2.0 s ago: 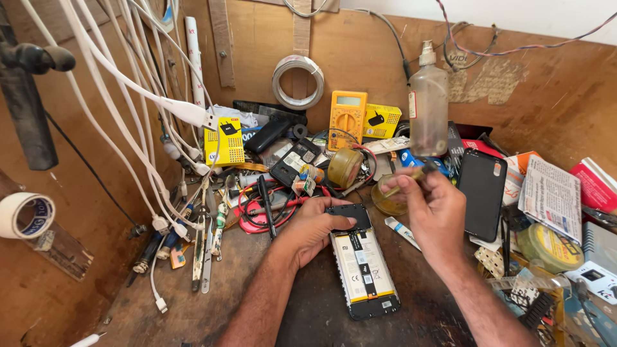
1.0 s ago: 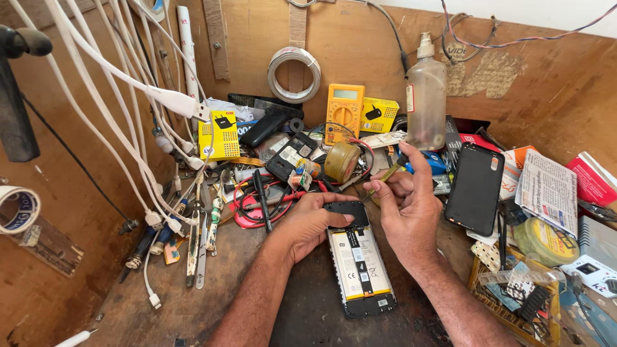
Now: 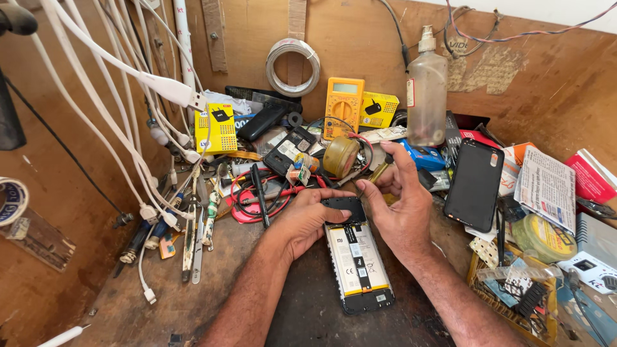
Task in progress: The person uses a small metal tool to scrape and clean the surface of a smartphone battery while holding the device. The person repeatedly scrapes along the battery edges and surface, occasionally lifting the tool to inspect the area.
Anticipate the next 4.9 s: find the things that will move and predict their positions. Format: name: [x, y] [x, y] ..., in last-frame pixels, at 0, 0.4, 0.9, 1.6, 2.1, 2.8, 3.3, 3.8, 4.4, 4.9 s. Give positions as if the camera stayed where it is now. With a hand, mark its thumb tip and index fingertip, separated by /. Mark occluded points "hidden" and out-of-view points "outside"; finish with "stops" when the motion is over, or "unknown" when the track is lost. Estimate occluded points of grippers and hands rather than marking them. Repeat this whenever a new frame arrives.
opened smartphone with exposed battery: [356, 255] [356, 255] [354, 252] [348, 252] [346, 247] [349, 249] [342, 255] [341, 251] [331, 256] [331, 255]
small brass screwdriver with black cap: [377, 174] [378, 176] [375, 174] [366, 174] [364, 171] [368, 171] [362, 180] [360, 176] [352, 184] [348, 184]
left hand: [348, 214]/[353, 197] [348, 215]/[353, 198] [347, 213]/[352, 197] [340, 213]/[346, 197] [339, 210]/[345, 192] [342, 213]/[347, 194] [336, 218]/[341, 198] [335, 216]/[339, 196] [323, 221]/[329, 202] [324, 221]/[329, 201]
right hand: [362, 184]/[386, 142] [364, 183]/[388, 143] [363, 180]/[385, 144] [351, 182]/[373, 145] [352, 179]/[370, 144] [353, 177]/[372, 143] [350, 186]/[366, 152] [347, 185]/[365, 150] [349, 184]/[364, 153] [353, 180]/[361, 151]

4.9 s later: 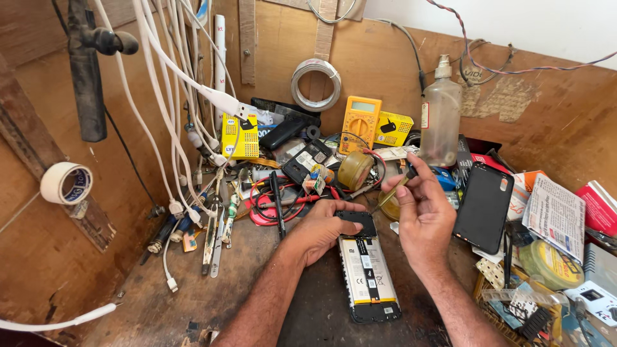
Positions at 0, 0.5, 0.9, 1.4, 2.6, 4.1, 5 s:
small brass screwdriver with black cap: [392, 192] [392, 190] [393, 192] [395, 197] [400, 194] [546, 201] [535, 197]
right hand: [397, 188]/[409, 158] [386, 190]/[407, 159] [389, 190]/[407, 161] [397, 189]/[412, 160] [402, 195]/[424, 159] [537, 196]/[541, 196] [517, 195]/[520, 202]

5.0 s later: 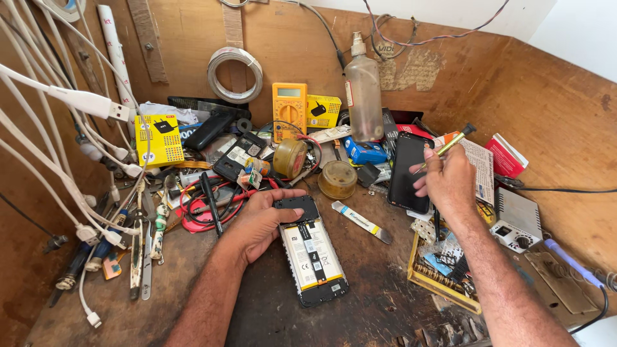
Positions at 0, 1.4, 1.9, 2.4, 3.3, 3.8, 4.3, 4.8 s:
opened smartphone with exposed battery: [309, 251] [272, 190] [270, 190] [275, 194] [267, 188] stops
small brass screwdriver with black cap: [443, 150] [317, 177] [327, 175] [327, 181] [325, 185] [315, 183] [307, 188] [303, 188]
left hand: [300, 213]/[304, 194] [264, 174]/[271, 165] [232, 168]/[282, 163] [234, 163]/[284, 160] [232, 166]/[278, 160] stops
right hand: [428, 151]/[433, 157] [313, 184]/[308, 197] [322, 177]/[323, 171] [322, 183]/[332, 174] [316, 188]/[345, 153] [308, 189]/[331, 153] [295, 197]/[316, 161] [294, 197]/[310, 160]

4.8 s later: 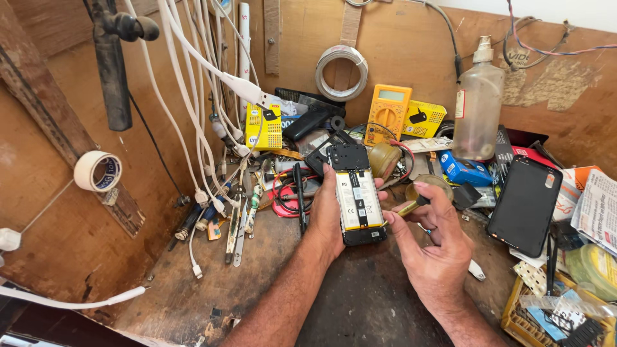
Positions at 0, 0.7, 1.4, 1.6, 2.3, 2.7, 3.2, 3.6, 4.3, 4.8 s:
small brass screwdriver with black cap: [406, 210] [408, 212] [409, 210] [410, 210] [405, 211] [402, 211] [407, 212] [408, 210] [407, 207] [390, 190]
right hand: [392, 217]/[421, 180] [396, 217]/[419, 184] [400, 215]/[433, 178] [401, 216]/[432, 176] [393, 217]/[418, 181] [401, 213]/[417, 182] [411, 211]/[422, 183] [413, 209]/[430, 175] [410, 207]/[428, 174] [394, 188]/[398, 164]

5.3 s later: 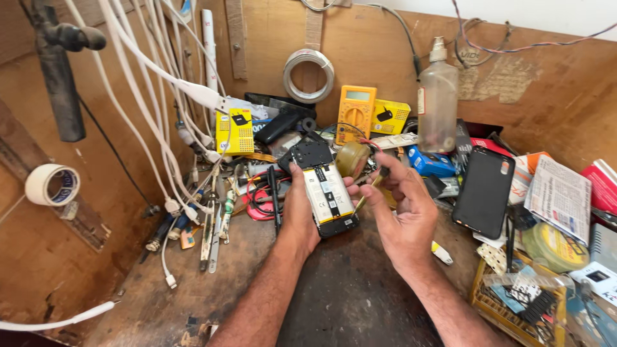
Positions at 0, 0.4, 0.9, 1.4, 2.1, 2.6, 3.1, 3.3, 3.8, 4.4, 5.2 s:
opened smartphone with exposed battery: [325, 190] [322, 190] [321, 190] [320, 192] [320, 194] [316, 194] [318, 194] [318, 192] [318, 196] [317, 195] [310, 176]
small brass screwdriver with black cap: [369, 192] [376, 192] [373, 193] [357, 215] [352, 216] [364, 213] [356, 220] [350, 219] [348, 217] [348, 218] [387, 185]
left hand: [291, 166]/[338, 168] [288, 166]/[335, 167] [285, 166]/[332, 169] [285, 167]/[332, 172] [287, 167]/[330, 174] [286, 168]/[325, 177] [289, 168]/[328, 177] [288, 168]/[327, 177] [287, 169]/[326, 178] [288, 168]/[325, 178] [295, 158]/[311, 154]
right hand: [368, 190]/[379, 166] [384, 184]/[397, 154] [364, 200]/[368, 188] [348, 222]/[355, 211] [343, 224]/[357, 221] [351, 216]/[360, 217] [344, 226]/[356, 221] [340, 224]/[352, 221] [341, 225]/[356, 225] [342, 226]/[356, 222] [373, 177]/[373, 179]

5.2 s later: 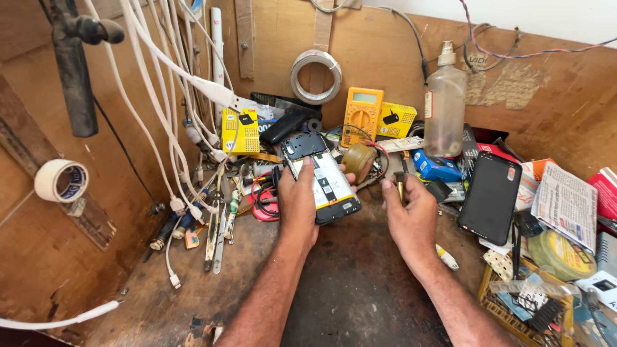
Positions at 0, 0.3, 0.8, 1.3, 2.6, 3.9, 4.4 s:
opened smartphone with exposed battery: [321, 178] [315, 179] [318, 182] [319, 183] [307, 181] [306, 182] [303, 179]
small brass screwdriver with black cap: [400, 189] [401, 176] [391, 136] [418, 157] [404, 157] [411, 176] [398, 160]
round amber tin with red label: [359, 163] [359, 163] [364, 143] [407, 171] [343, 159] stops
round amber tin with blue label: [400, 193] [400, 193] [400, 193] [400, 193] [389, 193] [380, 186] [385, 194]
left hand: [307, 159]/[323, 156] [301, 157]/[315, 154] [303, 160]/[317, 157] [306, 161]/[320, 159] [292, 161]/[302, 156] [290, 161]/[303, 157] [285, 159]/[296, 155]
right hand: [386, 181]/[385, 183] [363, 188]/[389, 158] [359, 161]/[387, 125] [391, 189]/[416, 152] [375, 188]/[402, 157] [381, 184]/[406, 171] [372, 173]/[397, 150]

